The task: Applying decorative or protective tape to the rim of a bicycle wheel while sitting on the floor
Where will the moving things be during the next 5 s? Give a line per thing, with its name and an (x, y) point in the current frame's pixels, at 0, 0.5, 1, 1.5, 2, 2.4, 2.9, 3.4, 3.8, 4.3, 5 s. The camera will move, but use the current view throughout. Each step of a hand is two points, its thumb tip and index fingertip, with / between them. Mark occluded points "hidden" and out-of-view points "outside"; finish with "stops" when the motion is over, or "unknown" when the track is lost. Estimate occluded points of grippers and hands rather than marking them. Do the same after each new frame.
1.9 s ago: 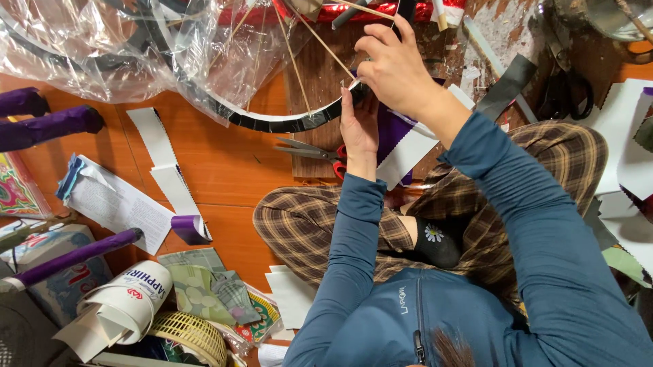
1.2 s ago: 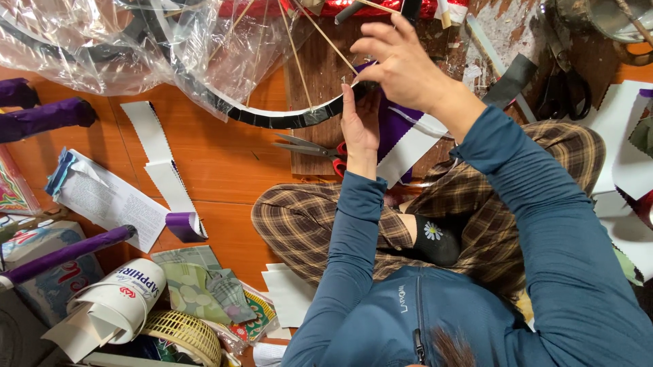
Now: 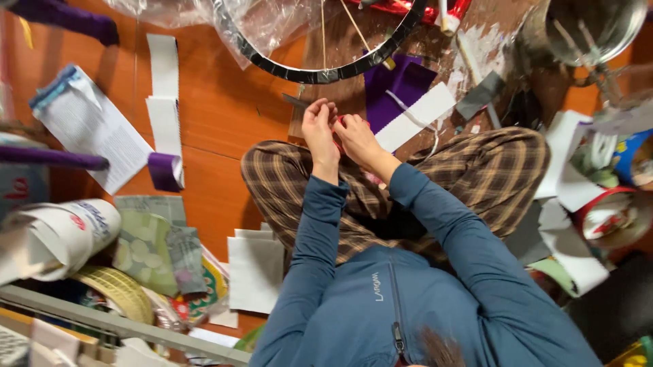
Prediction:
red model bicycle with black-rimmed wheels: (326, 20) (326, 20) (326, 20) (326, 20) (326, 20) (326, 20) (326, 20) outside outside (329, 1) (324, 20)
red-handled scissors: (329, 116) (451, 140) (436, 73) (433, 54) (407, 57) (419, 67) (484, 76) (476, 102) stops
small yellowish tape roll: (389, 63) (373, 73) (374, 71) (375, 81) (383, 82) (386, 109) (282, 104) (263, 107) (263, 101) (257, 94) (252, 92)
left hand: (323, 104)/(322, 98) (385, 78)/(369, 70) (385, 71)/(381, 75) (377, 72)/(385, 74) (379, 78)/(387, 79) (392, 95)/(398, 98) (289, 105)/(286, 91) (271, 97)/(265, 95) (271, 87)/(262, 93) (264, 83)/(256, 88) (262, 84)/(251, 87)
right hand: (343, 139)/(337, 124) (449, 159)/(454, 133) (431, 99)/(446, 74) (429, 80)/(442, 54) (408, 79)/(417, 57) (430, 84)/(425, 61) (480, 87)/(483, 63) (399, 29)/(388, 40) (408, 26)/(396, 47) (409, 30)/(398, 45) (391, 41)/(384, 48)

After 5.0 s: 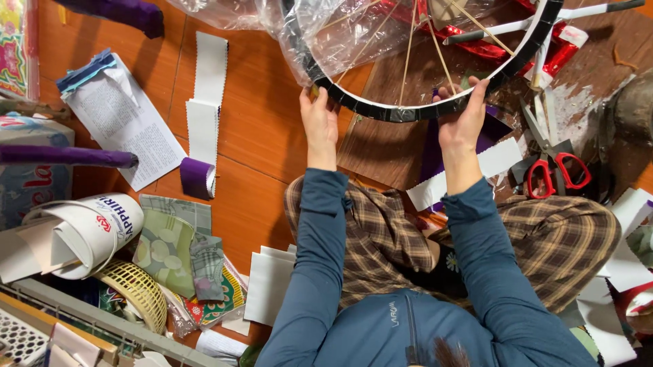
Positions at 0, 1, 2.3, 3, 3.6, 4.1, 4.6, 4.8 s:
red model bicycle with black-rimmed wheels: (413, 31) (413, 10) (419, 39) (404, 29) (405, 33) (408, 28) stops
left hand: (323, 83)/(306, 80) (299, 64)/(290, 64) (304, 101)/(306, 93) (321, 92)/(310, 83) (320, 96)/(312, 89) (325, 95)/(312, 89) stops
right hand: (490, 79)/(473, 79) (445, 91)/(446, 68) (428, 130)/(419, 126) (346, 109)/(352, 96) (345, 111)/(351, 97) (345, 101)/(349, 97) stops

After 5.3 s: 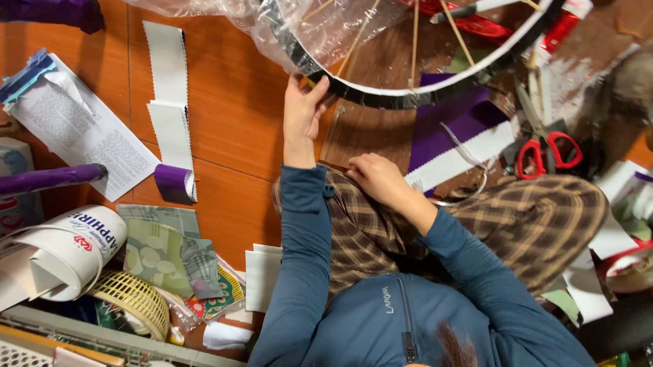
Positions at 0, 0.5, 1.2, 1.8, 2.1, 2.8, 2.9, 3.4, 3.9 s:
red model bicycle with black-rimmed wheels: (413, 31) (418, 40) (351, 78) stops
small yellowish tape roll: (307, 82) (314, 74) hidden hidden hidden (254, 102) (262, 104) (274, 115) (361, 179)
clear plastic sheet: (286, 22) (286, 22) (286, 22) outside outside (165, 127) stops
left hand: (326, 78)/(305, 66) (329, 72)/(315, 59) (319, 136)/(324, 126) (313, 96)/(315, 87) (297, 88)/(296, 80) (260, 94)/(245, 81) (273, 107)/(259, 87) (277, 120)/(268, 101) (359, 173)/(372, 163)
right hand: (349, 175)/(351, 163) (367, 178)/(366, 165) (347, 124)/(341, 116) (231, 45)/(220, 12) (184, 37)/outside (363, 168)/(358, 167) (355, 163)/(351, 160) (338, 169)/(336, 159) (374, 184)/(368, 162)

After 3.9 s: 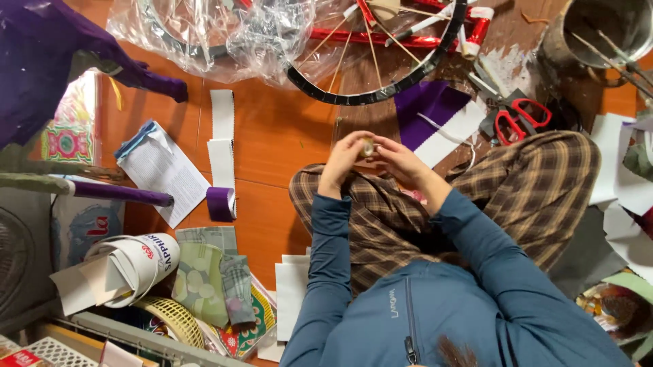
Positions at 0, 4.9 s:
red model bicycle with black-rimmed wheels: (332, 29) (424, 48)
small yellowish tape roll: (366, 149) (306, 181)
left hand: (364, 143)/(372, 131) (298, 80)/(307, 70)

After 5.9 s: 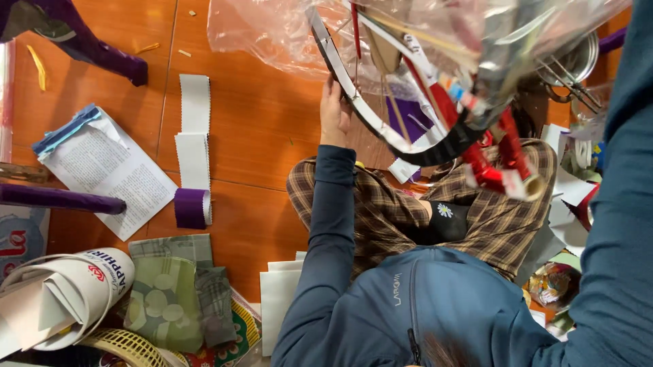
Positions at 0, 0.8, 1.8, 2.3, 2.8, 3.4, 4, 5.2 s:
red model bicycle with black-rimmed wheels: (439, 71) (269, 73) (305, 41) (349, 21) (329, 7) (336, 31) (287, 67) (291, 115)
clear plastic sheet: (388, 31) (289, 46) (300, 37) (308, 24) (293, 15) (316, 30) (366, 43) (365, 60)
left hand: (335, 76)/(330, 69) (318, 85)/(314, 73) (339, 134)/(339, 120) (346, 144)/(343, 148) (330, 120)/(317, 132) (338, 114)/(325, 120) (332, 121)/(330, 124) (327, 132)/(320, 132)
right hand: (651, 51)/(643, 16) (317, 92)/(300, 76) (403, 78)/(396, 67) outside outside (362, 109)/(361, 107) (421, 49)/(447, 18) (352, 115)/(348, 109)

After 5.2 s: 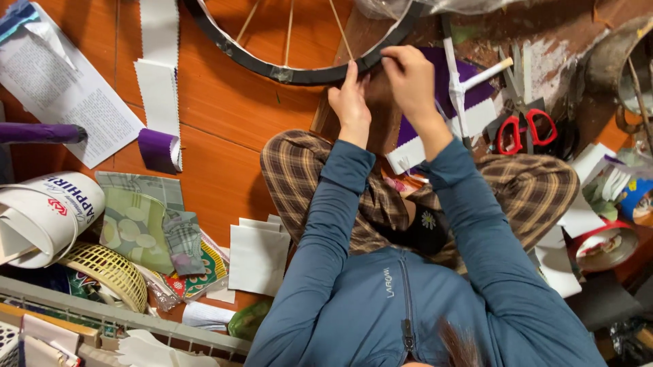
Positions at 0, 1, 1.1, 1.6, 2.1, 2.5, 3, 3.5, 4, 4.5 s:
red model bicycle with black-rimmed wheels: (306, 31) (333, 33) (333, 33) (333, 33) (333, 33) (333, 33) (333, 33) (308, 15) (313, 22) (320, 23)
small yellowish tape roll: hidden (353, 125) (365, 123) (377, 180) (371, 189) (374, 181) (309, 141) (251, 106) (274, 93) (275, 90)
left hand: (350, 67)/(342, 58) (336, 125)/(335, 120) (349, 136)/(349, 129) (378, 184)/(386, 171) (368, 191)/(383, 182) (380, 191)/(381, 168) (361, 146)/(368, 138) (226, 100)/(237, 95) (253, 83)/(270, 75) (258, 80)/(268, 74)
right hand: (387, 64)/(385, 53) (356, 127)/(360, 116) (364, 131)/(369, 122) (383, 185)/(385, 163) (385, 184)/(385, 171) (388, 180)/(392, 167) (362, 147)/(361, 135) (277, 98)/(270, 82) (284, 95)/(279, 80) (287, 90)/(282, 75)

